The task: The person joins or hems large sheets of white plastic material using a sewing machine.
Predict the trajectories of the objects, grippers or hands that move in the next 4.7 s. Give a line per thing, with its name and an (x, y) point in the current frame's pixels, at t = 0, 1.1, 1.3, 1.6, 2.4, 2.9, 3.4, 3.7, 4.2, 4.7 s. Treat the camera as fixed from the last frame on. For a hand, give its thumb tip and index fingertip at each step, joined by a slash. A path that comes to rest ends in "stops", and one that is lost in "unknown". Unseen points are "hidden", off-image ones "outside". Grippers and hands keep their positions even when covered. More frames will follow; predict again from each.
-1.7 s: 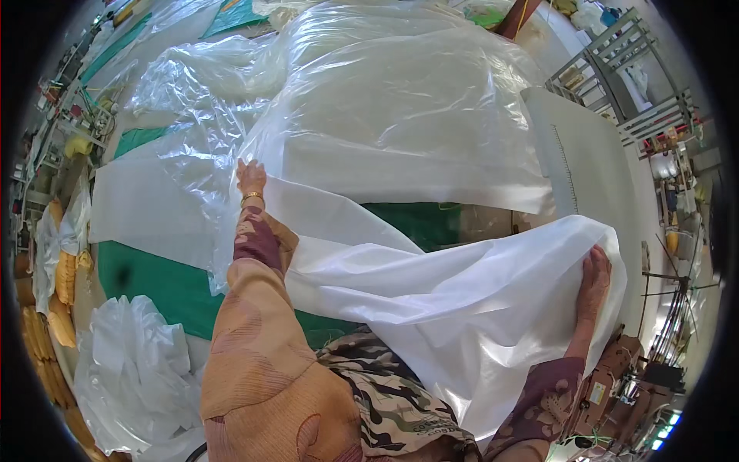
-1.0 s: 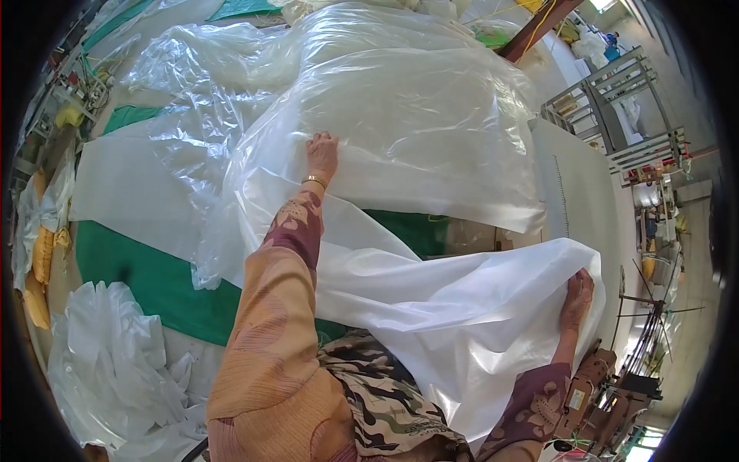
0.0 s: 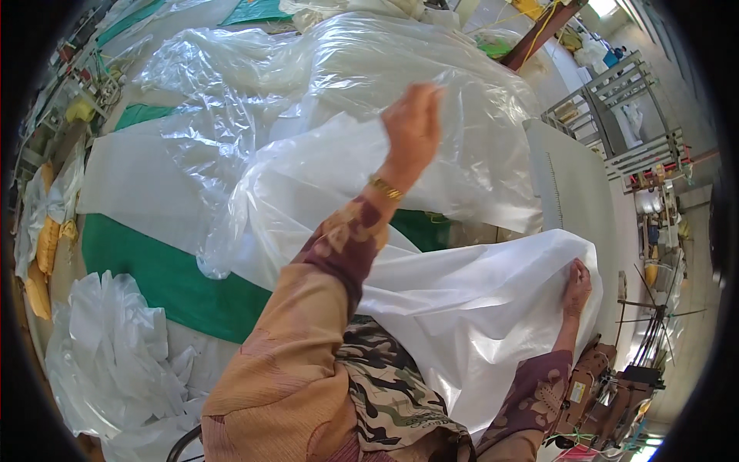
white woven plastic sheet: (462, 295) (514, 343) (525, 347) (525, 347) (525, 347) (525, 347) (525, 347) (525, 347) (508, 335) (492, 330)
clear plastic sheet: (364, 127) (474, 313) (461, 321) (446, 311) (480, 315) (487, 357) (492, 333) (499, 311) (480, 282) (476, 297)
left hand: (436, 93)/(434, 93) (612, 195)/(602, 193) (563, 213)/(554, 211) (557, 206)/(550, 204) (551, 121)/(545, 123) (583, 398)/(628, 400) (608, 355)/(602, 350) (629, 291)/(623, 289) (588, 247)/(584, 244) (570, 271)/(570, 267)
right hand: (573, 264)/(577, 256) (569, 405)/(571, 398) (560, 441)/(562, 435) (540, 405)/(552, 405) (559, 416)/(561, 413) (601, 409)/(582, 409) (520, 416)/(517, 408) (547, 392)/(536, 388) (556, 345)/(562, 342) (533, 365)/(543, 359)

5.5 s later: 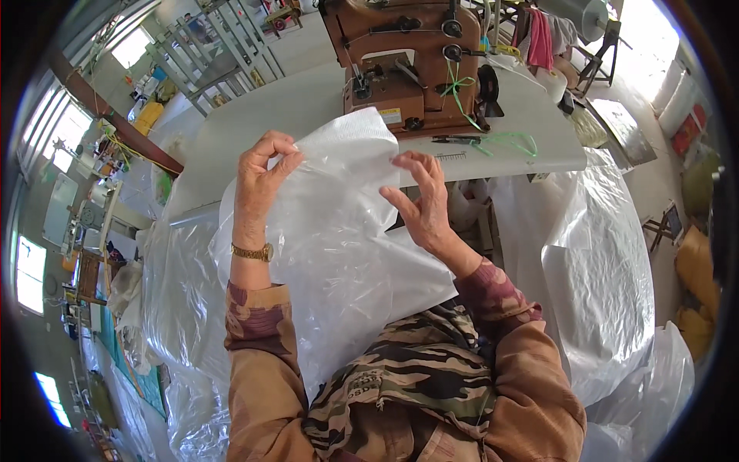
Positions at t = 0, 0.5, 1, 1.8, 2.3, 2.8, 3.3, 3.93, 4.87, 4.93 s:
white woven plastic sheet: (346, 254) (344, 257) (347, 257) (339, 268) (343, 272) (341, 267) (357, 237) (350, 226) (368, 249) (370, 245)
clear plastic sheet: (323, 260) (326, 263) (329, 258) (320, 276) (324, 280) (325, 277) (341, 240) (334, 224) (278, 236) (280, 233)
left hand: (302, 156)/(293, 157) (303, 163)/(292, 166) (291, 157)/(286, 156) (355, 131)/(335, 151) (355, 124)/(332, 144) (366, 123)/(366, 149) (366, 100)/(357, 106) (351, 101)/(345, 100) (351, 87)/(351, 85) (352, 86)/(353, 84)
right hand: (381, 189)/(395, 164) (400, 137)/(406, 136) (394, 112)/(409, 129) (356, 159)/(370, 154) (368, 174)/(366, 139) (375, 180)/(362, 144) (381, 120)/(372, 101) (370, 121)/(362, 107) (378, 106)/(367, 88) (378, 106)/(366, 87)

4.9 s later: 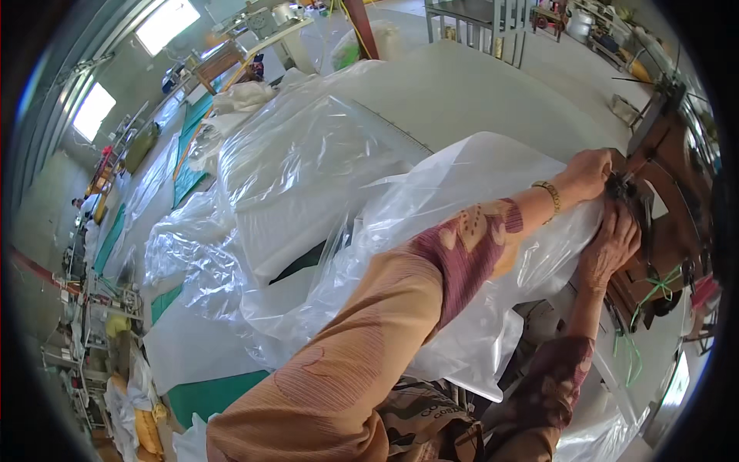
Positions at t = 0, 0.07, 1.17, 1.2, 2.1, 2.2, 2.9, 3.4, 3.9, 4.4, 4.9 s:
white woven plastic sheet: (473, 306) (478, 306) (468, 264) (471, 263) (437, 272) (443, 274) (461, 315) (461, 315) (461, 315) (469, 288) (466, 336)
clear plastic sheet: (421, 214) (426, 214) (463, 236) (463, 240) (353, 314) (353, 312) (423, 278) (416, 271) (438, 275) (439, 271) (435, 280)
left hand: (599, 171)/(600, 169) (600, 172)/(602, 170) (483, 322)/(515, 272) (464, 330)/(493, 281) (243, 295)/(241, 295) (228, 276)/(228, 275) (359, 287)/(381, 263) (364, 228)/(362, 229) (443, 339)/(451, 318) (441, 326)/(436, 324) (447, 352)/(448, 349)
right hand: (604, 220)/(613, 195) (605, 219)/(613, 194) (602, 222)/(608, 202) (602, 223)/(607, 202) (534, 289)/(522, 262) (518, 309)/(504, 289) (423, 339)/(418, 309) (414, 341)/(411, 338) (414, 350)/(418, 343) (505, 297)/(510, 294) (412, 390)/(423, 393)

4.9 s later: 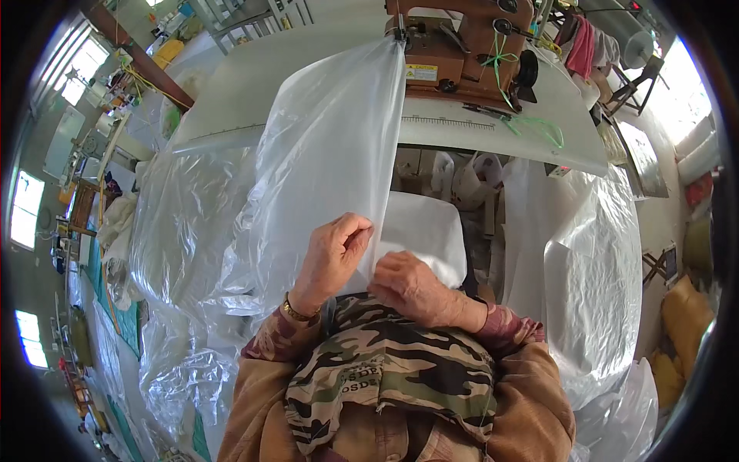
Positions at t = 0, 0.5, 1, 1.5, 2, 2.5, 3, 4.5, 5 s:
white woven plastic sheet: (341, 191) (336, 193) (315, 180) (343, 174) (358, 157) (356, 124) (353, 130) (373, 161) (371, 152)
clear plastic sheet: (306, 191) (302, 193) (292, 178) (317, 171) (333, 148) (320, 118) (304, 138) (320, 169) (321, 159)
left hand: (366, 234)/(364, 231) (356, 240)/(355, 236) (320, 235)/(324, 207) (373, 236)/(382, 222) (383, 206)/(392, 195) (388, 127)/(391, 123) (387, 105)/(383, 87) (368, 229)/(358, 223) (353, 221)/(359, 220)
right hand: (374, 288)/(385, 284) (350, 317)/(358, 314) (314, 229)/(307, 216) (399, 100)/(393, 120) (393, 83)/(401, 97) (395, 83)/(399, 95) (400, 77)/(397, 96) (347, 266)/(350, 256) (425, 188)/(425, 181)

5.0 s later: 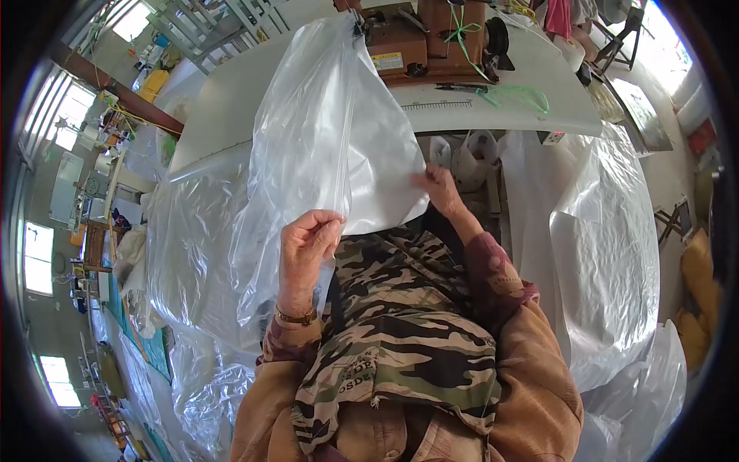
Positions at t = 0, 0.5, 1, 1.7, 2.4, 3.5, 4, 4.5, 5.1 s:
white woven plastic sheet: (352, 150) (315, 170) (314, 179) (291, 162) (317, 143) (339, 142) (332, 144) (322, 166) (312, 191)
clear plastic sheet: (294, 167) (286, 185) (286, 188) (266, 182) (290, 161) (279, 146) (279, 174) (282, 190) (279, 206)
left hand: (334, 222)/(342, 220) (354, 229)/(354, 227) (347, 235)/(341, 230) (318, 229)/(311, 206) (368, 212)/(376, 199) (362, 93)/(356, 74) (340, 219)/(331, 208) (345, 264)/(345, 266) (349, 274)/(348, 269)
right hand: (413, 176)/(413, 170) (359, 270)/(371, 264) (357, 282)/(361, 275) (290, 242)/(288, 236) (357, 79)/(367, 89) (367, 65)/(365, 81) (386, 180)/(381, 183) (383, 269)/(382, 261) (353, 313)/(358, 304)

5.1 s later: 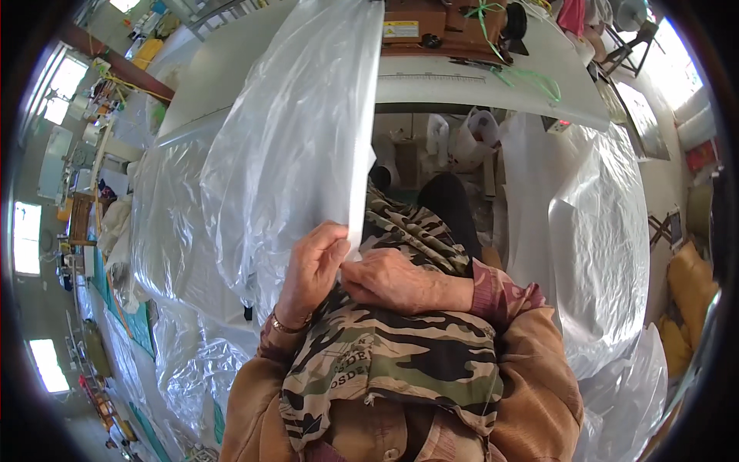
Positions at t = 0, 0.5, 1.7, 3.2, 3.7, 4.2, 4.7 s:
white woven plastic sheet: (318, 150) (287, 121) (321, 95) (324, 77) (285, 70) (271, 92) (291, 89)
clear plastic sheet: (277, 167) (263, 123) (287, 110) (290, 114) (243, 95) (234, 124) (248, 122)
left hand: (350, 243)/(349, 239) (266, 231)/(270, 200) (373, 200)/(381, 188) (368, 221)/(373, 205) (219, 175)/(212, 160) (376, 234)/(378, 225) (331, 103)/(333, 86)
right hand: (351, 286)/(356, 278) (291, 178)/(294, 148) (370, 42)/(374, 53) (382, 91)/(367, 94) (359, 108)/(347, 127) (339, 111)/(331, 131) (375, 108)/(357, 120)

